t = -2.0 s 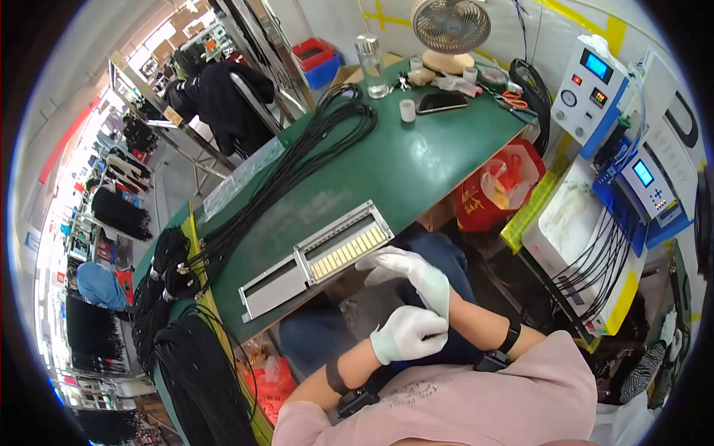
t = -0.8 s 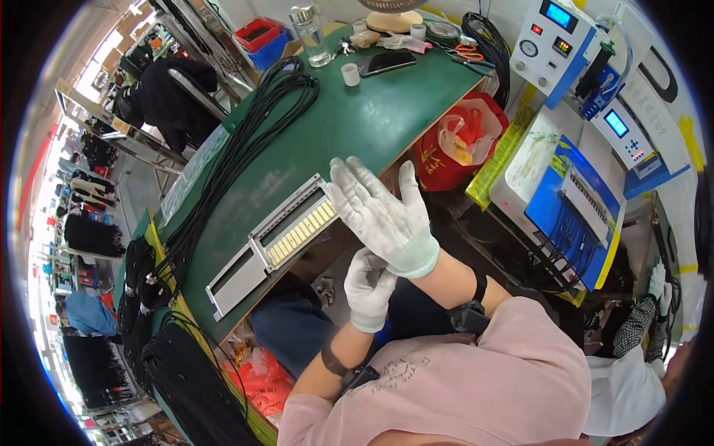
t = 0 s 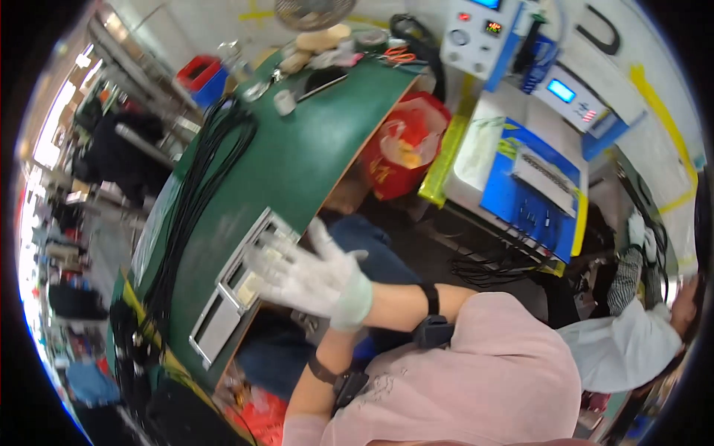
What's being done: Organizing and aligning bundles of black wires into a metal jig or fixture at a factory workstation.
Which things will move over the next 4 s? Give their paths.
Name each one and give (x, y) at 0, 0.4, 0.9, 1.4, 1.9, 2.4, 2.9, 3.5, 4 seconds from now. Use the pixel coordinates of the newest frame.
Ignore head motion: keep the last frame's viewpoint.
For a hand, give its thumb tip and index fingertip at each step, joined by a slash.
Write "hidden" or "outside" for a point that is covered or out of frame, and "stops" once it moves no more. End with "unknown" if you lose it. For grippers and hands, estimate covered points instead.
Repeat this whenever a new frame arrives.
left hand: (363, 274)/(361, 257) (373, 280)/(369, 266) (382, 286)/(378, 276) (358, 269)/(351, 263) (365, 277)/(359, 266) (379, 282)/(377, 276) (376, 286)/(375, 279) (210, 299)/(200, 291) (220, 318)/(209, 306)
right hand: (323, 218)/(269, 223) (325, 194)/(274, 195) (342, 178)/(299, 175) (321, 192)/(310, 183) (317, 207)/(308, 198) (310, 219)/(300, 207) (303, 217)/(289, 214) (302, 212)/(291, 214) (314, 215)/(302, 215)

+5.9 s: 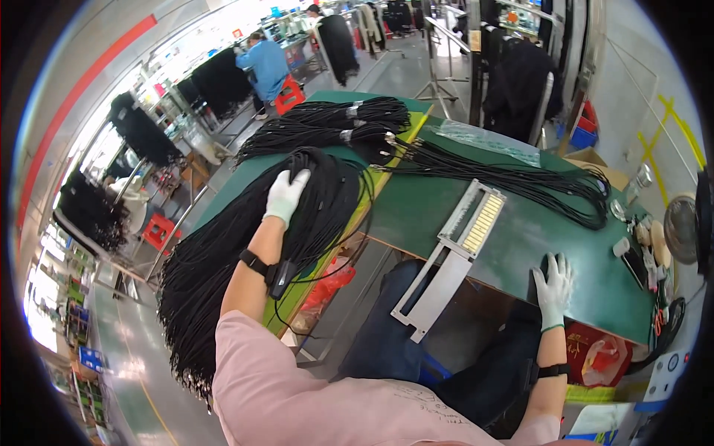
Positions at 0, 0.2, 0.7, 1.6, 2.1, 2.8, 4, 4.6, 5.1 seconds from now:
left hand: (297, 172)/(284, 171) (294, 175)/(282, 171) (297, 171)/(288, 168) (283, 176)/(285, 172) (273, 175)/(282, 173) (275, 176)/(283, 172) (278, 176)/(283, 172) (288, 178)/(283, 172) (284, 177)/(281, 173)

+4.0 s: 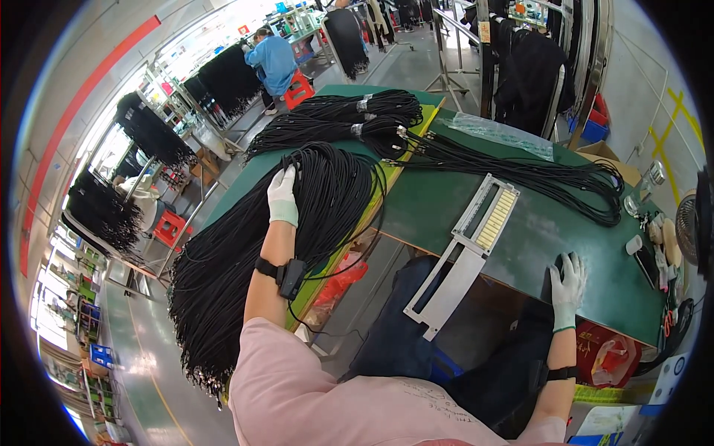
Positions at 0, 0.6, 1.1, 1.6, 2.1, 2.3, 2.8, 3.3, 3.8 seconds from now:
small looped bundle of black cables: hidden hidden hidden (232, 176) (282, 285) (299, 259) (302, 266) (314, 256) (498, 247)
left hand: (290, 168)/(294, 164) (300, 170)/(295, 163) (296, 169)/(293, 164) (240, 164)/(249, 168) (378, 313)/(371, 299) (340, 302)/(336, 291) (281, 259)/(281, 256) (159, 235)/(155, 233) (317, 191)/(327, 179)

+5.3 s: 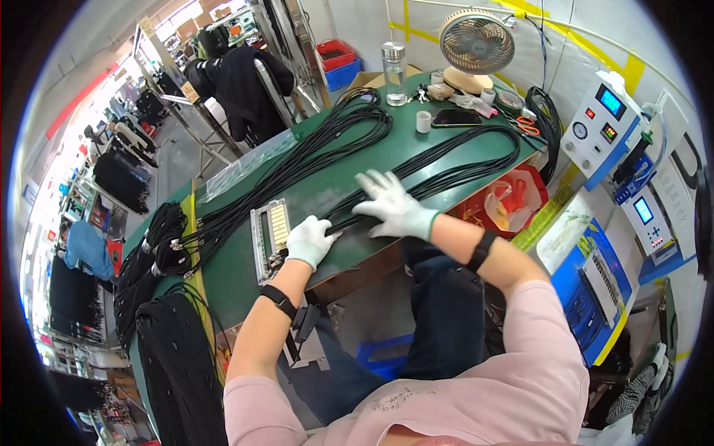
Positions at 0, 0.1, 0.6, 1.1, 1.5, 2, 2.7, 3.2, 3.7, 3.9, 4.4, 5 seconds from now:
hinged metal jig with cream slots: (279, 277) (279, 277) (279, 273) (281, 277) (297, 278) stops
small looped bundle of black cables: (415, 178) (407, 182) (405, 188) (395, 192) (396, 201) (392, 195) (380, 200) (381, 200) (396, 195) (405, 186) stops
left hand: (340, 234)/(329, 229) (339, 236)/(329, 231) (282, 245)/(271, 232) (275, 276)/(266, 258) (291, 280)/(279, 263) (296, 277)/(279, 261) (278, 274)/(277, 273) (271, 275)/(273, 271) (311, 277)/(303, 269) (295, 282)/(290, 275) (261, 271)/(256, 262) (258, 274)/(256, 268)
right hand: (375, 226)/(363, 205) (354, 232)/(343, 215) (357, 213)/(351, 205) (337, 227)/(332, 204) (329, 237)/(326, 218) (324, 233)/(322, 227) (315, 260)/(313, 254) (322, 258)/(321, 252) (321, 244)/(318, 234) (308, 239)/(311, 235) (294, 255)/(297, 246) (288, 267)/(288, 258)

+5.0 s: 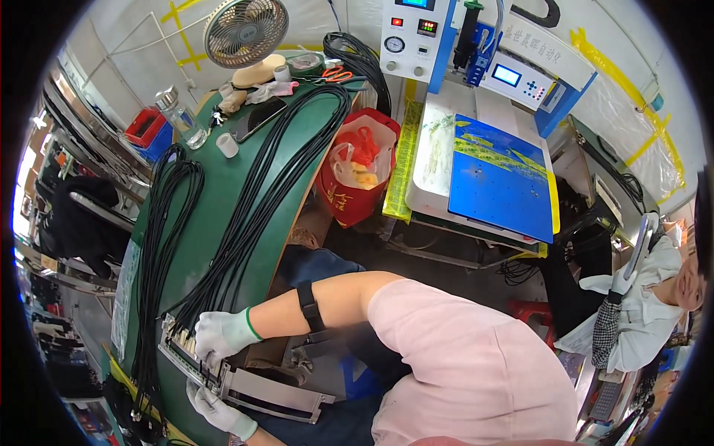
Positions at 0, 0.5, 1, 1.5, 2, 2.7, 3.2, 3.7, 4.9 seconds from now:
small looped bundle of black cables: (254, 212) (229, 248) (233, 246) (231, 256) (236, 249) (227, 261) stops
left hand: (203, 389)/(198, 385) (202, 398)/(195, 395) (212, 388)/(208, 384) (217, 378)/(208, 372) (229, 364)/(216, 361) (205, 380)/(207, 385) (205, 382)/(203, 378) (208, 372)/(203, 367) (197, 381)/(193, 373)
right hand: (215, 368)/(209, 360) (216, 362)/(211, 353) (222, 343)/(218, 340) (224, 344)/(219, 340) (217, 323)/(210, 319) (219, 348)/(212, 344) (222, 338)/(220, 332) (223, 341)/(219, 337) (219, 342)/(216, 336)

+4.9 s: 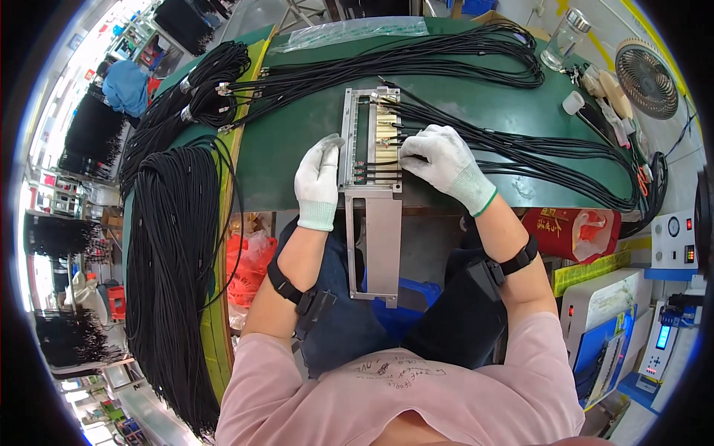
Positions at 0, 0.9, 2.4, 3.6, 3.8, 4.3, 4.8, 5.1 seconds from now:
left hand: (332, 148)/(335, 139) (387, 172)/(384, 159) (382, 171)/(383, 157) (344, 145)/(342, 141) (372, 156)/(371, 144) (388, 173)/(389, 158) (380, 156)/(369, 154) (372, 158)/(360, 156)
right hand: (405, 162)/(409, 156) (417, 138)/(421, 130) (415, 129)/(419, 124) (415, 147)/(419, 144) (411, 150)/(415, 146) (426, 129)/(429, 123) (409, 152)/(408, 144) (406, 166)/(404, 156)

